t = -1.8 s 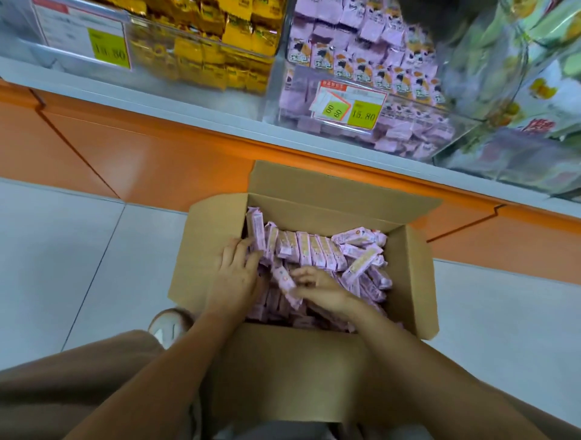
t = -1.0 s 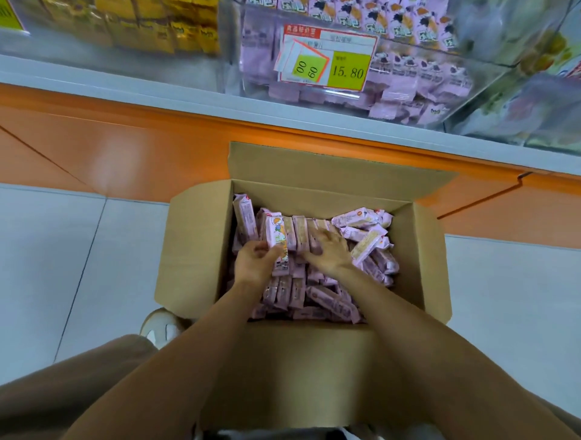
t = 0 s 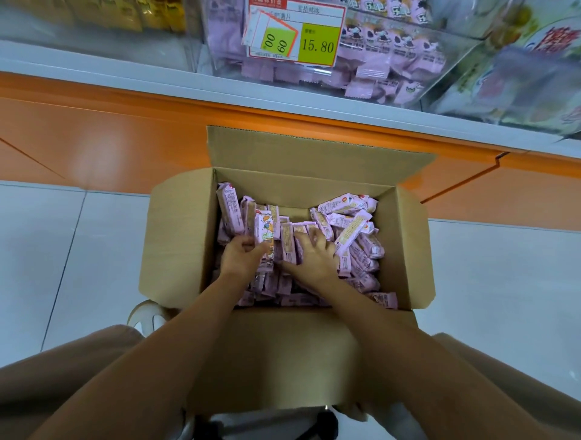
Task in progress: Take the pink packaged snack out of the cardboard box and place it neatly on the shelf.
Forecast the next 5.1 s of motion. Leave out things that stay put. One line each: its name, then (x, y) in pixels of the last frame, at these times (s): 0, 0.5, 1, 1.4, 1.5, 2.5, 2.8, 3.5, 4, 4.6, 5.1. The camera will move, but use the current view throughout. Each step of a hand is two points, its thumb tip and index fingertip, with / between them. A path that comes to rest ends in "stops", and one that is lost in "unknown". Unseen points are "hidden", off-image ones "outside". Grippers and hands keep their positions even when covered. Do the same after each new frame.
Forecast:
pink snack packet: (264, 239) (263, 240) (272, 233) (272, 224) (268, 224) outside outside outside outside outside outside
pair of pink snack packets: (295, 240) (294, 242) (295, 228) (305, 220) (309, 214) outside outside outside hidden hidden hidden
left hand: (268, 242)/(257, 244) (267, 242)/(258, 244) (285, 236)/(280, 238) (284, 232)/(285, 230) (284, 228)/(279, 225) (286, 1)/(293, 25) outside outside outside (286, 36)/outside (285, 40)/outside
right hand: (280, 262)/(298, 231) (284, 260)/(297, 232) (305, 243)/(294, 224) (300, 231)/(302, 216) (304, 227)/(311, 208) outside outside outside outside outside outside

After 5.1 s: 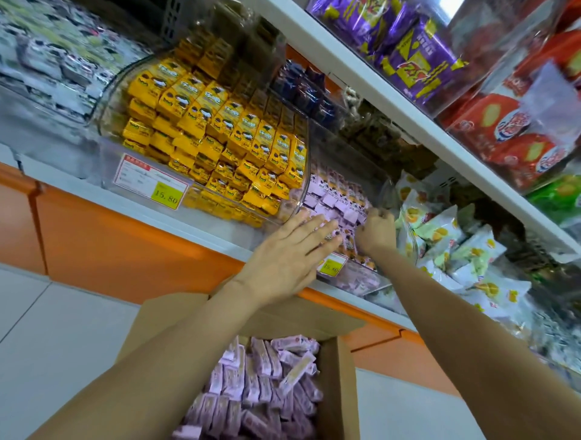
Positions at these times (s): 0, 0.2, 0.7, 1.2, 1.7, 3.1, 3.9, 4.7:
pair of pink snack packets: hidden hidden hidden hidden (240, 358) (287, 344) (313, 205) (305, 212)
left hand: (314, 258)/(334, 230) (313, 258)/(334, 231) (274, 299)/(285, 269) (202, 366)/(204, 332) (200, 364)/(205, 339) (302, 366)/(294, 343) (281, 260)/(287, 203) (256, 282)/(273, 238)
right hand: (365, 225)/(371, 214) (365, 223)/(373, 210) (341, 276)/(332, 266) (230, 386)/(238, 364) (205, 378)/(236, 359) (309, 351)/(300, 326) (319, 180)/(320, 194) (346, 208)/(341, 195)

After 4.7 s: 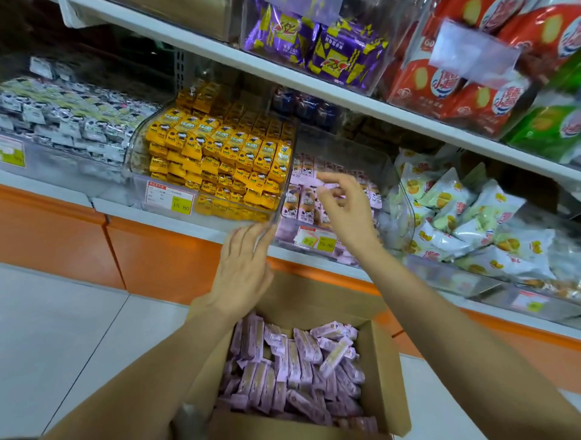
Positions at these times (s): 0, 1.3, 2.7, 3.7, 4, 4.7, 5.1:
pair of pink snack packets: (276, 339) (284, 335) (332, 272) (329, 209) stops
pink snack packet: hidden hidden hidden hidden hidden (247, 381) (272, 362)
left hand: (261, 263)/(268, 226) (244, 352)/(246, 333) (335, 283)/(327, 260) (294, 249)/(304, 212) (258, 311)/(262, 291) (227, 361)/(229, 337) (263, 358)/(259, 349)
right hand: (320, 188)/(317, 179) (289, 335)/(287, 329) (345, 253)/(342, 242) (336, 189)/(335, 190) (299, 283)/(294, 285) (241, 388)/(240, 384) (279, 341)/(278, 342)

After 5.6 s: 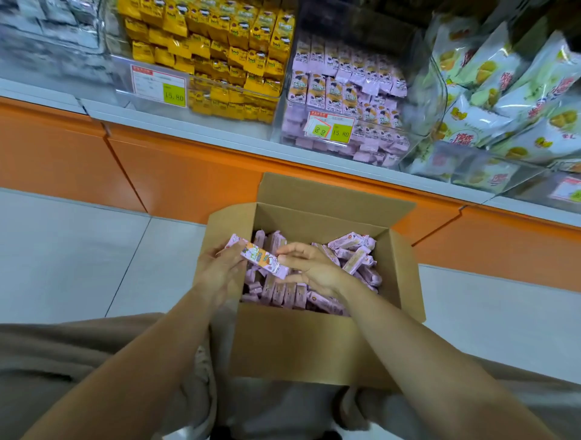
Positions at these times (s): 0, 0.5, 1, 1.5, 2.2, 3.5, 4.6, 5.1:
pink snack packet: (258, 256) (231, 265) (235, 262) (251, 260) (273, 270) (327, 205) (364, 105) (366, 104)
pink snack packet: hidden hidden (269, 278) (289, 256) (318, 244) (348, 215) (382, 107) (382, 108)
left hand: (244, 245)/(245, 245) (237, 263)/(237, 259) (240, 260)/(242, 254) (261, 258)/(256, 250) (282, 266)/(284, 260) (341, 215)/(339, 202) (338, 146)/(339, 122) (306, 157)/(310, 132)
right hand: (278, 260)/(277, 255) (266, 281)/(262, 275) (267, 274)/(266, 275) (310, 232)/(310, 238) (347, 227)/(338, 217) (342, 184)/(340, 165) (366, 87)/(368, 92) (380, 64)/(369, 63)

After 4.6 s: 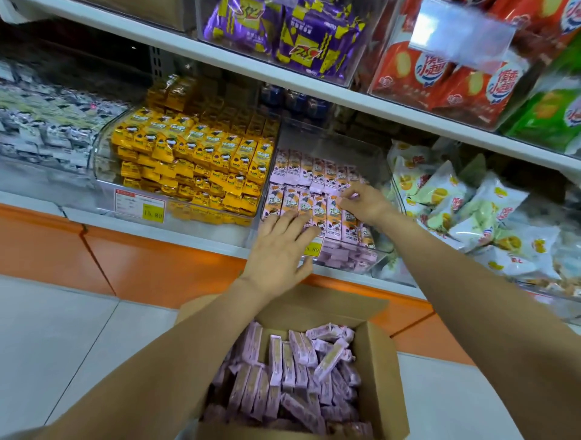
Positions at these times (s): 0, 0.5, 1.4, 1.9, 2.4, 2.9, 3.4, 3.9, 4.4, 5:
pink snack packet: hidden hidden (232, 383) (272, 361) (275, 369) (265, 379) (272, 375) (284, 377) (334, 306) (362, 223)
pink snack packet: hidden hidden hidden (304, 416) (304, 416) (297, 401) (289, 369) (302, 375) (359, 318) (375, 226)
left hand: (308, 259)/(310, 234) (275, 274)/(280, 249) (215, 372)/(217, 347) (268, 383)/(257, 363) (276, 363)/(279, 366) (268, 374)/(266, 371) (279, 369)/(281, 369) (302, 384)/(301, 375) (346, 303)/(341, 316) (320, 268)/(341, 237)
right hand: (335, 200)/(338, 203) (341, 203)/(331, 201) (229, 380)/(233, 387) (295, 347)/(290, 348) (289, 382)/(290, 385) (301, 405)/(302, 403) (297, 373)/(292, 360) (299, 389)/(301, 360) (347, 330)/(367, 294) (364, 226)/(378, 222)

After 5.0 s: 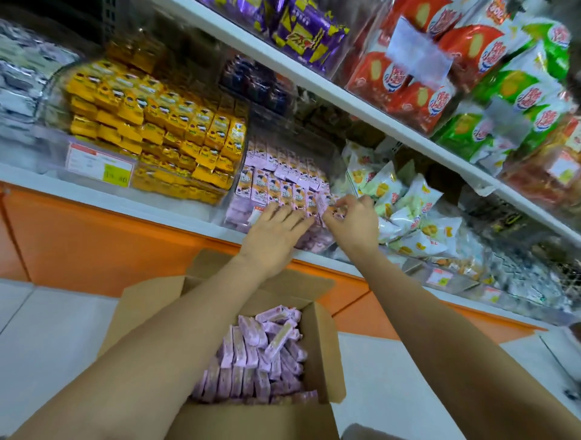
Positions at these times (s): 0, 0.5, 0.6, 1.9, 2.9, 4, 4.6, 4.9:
pair of pink snack packets: hidden hidden hidden (232, 382) (223, 357) (274, 359) (289, 347) (284, 342)
left hand: (287, 244)/(307, 217) (295, 238)/(313, 208) (297, 240)/(316, 207) (215, 307)/(227, 280) (185, 347)/(190, 328) (264, 369)/(251, 343) (264, 319)/(264, 314) (262, 310)/(252, 300)
right hand: (327, 208)/(338, 206) (327, 211)/(337, 206) (328, 211)/(337, 205) (281, 304)/(272, 297) (222, 365)/(223, 361) (273, 341)/(270, 340) (294, 328)/(296, 299) (277, 344)/(289, 300)

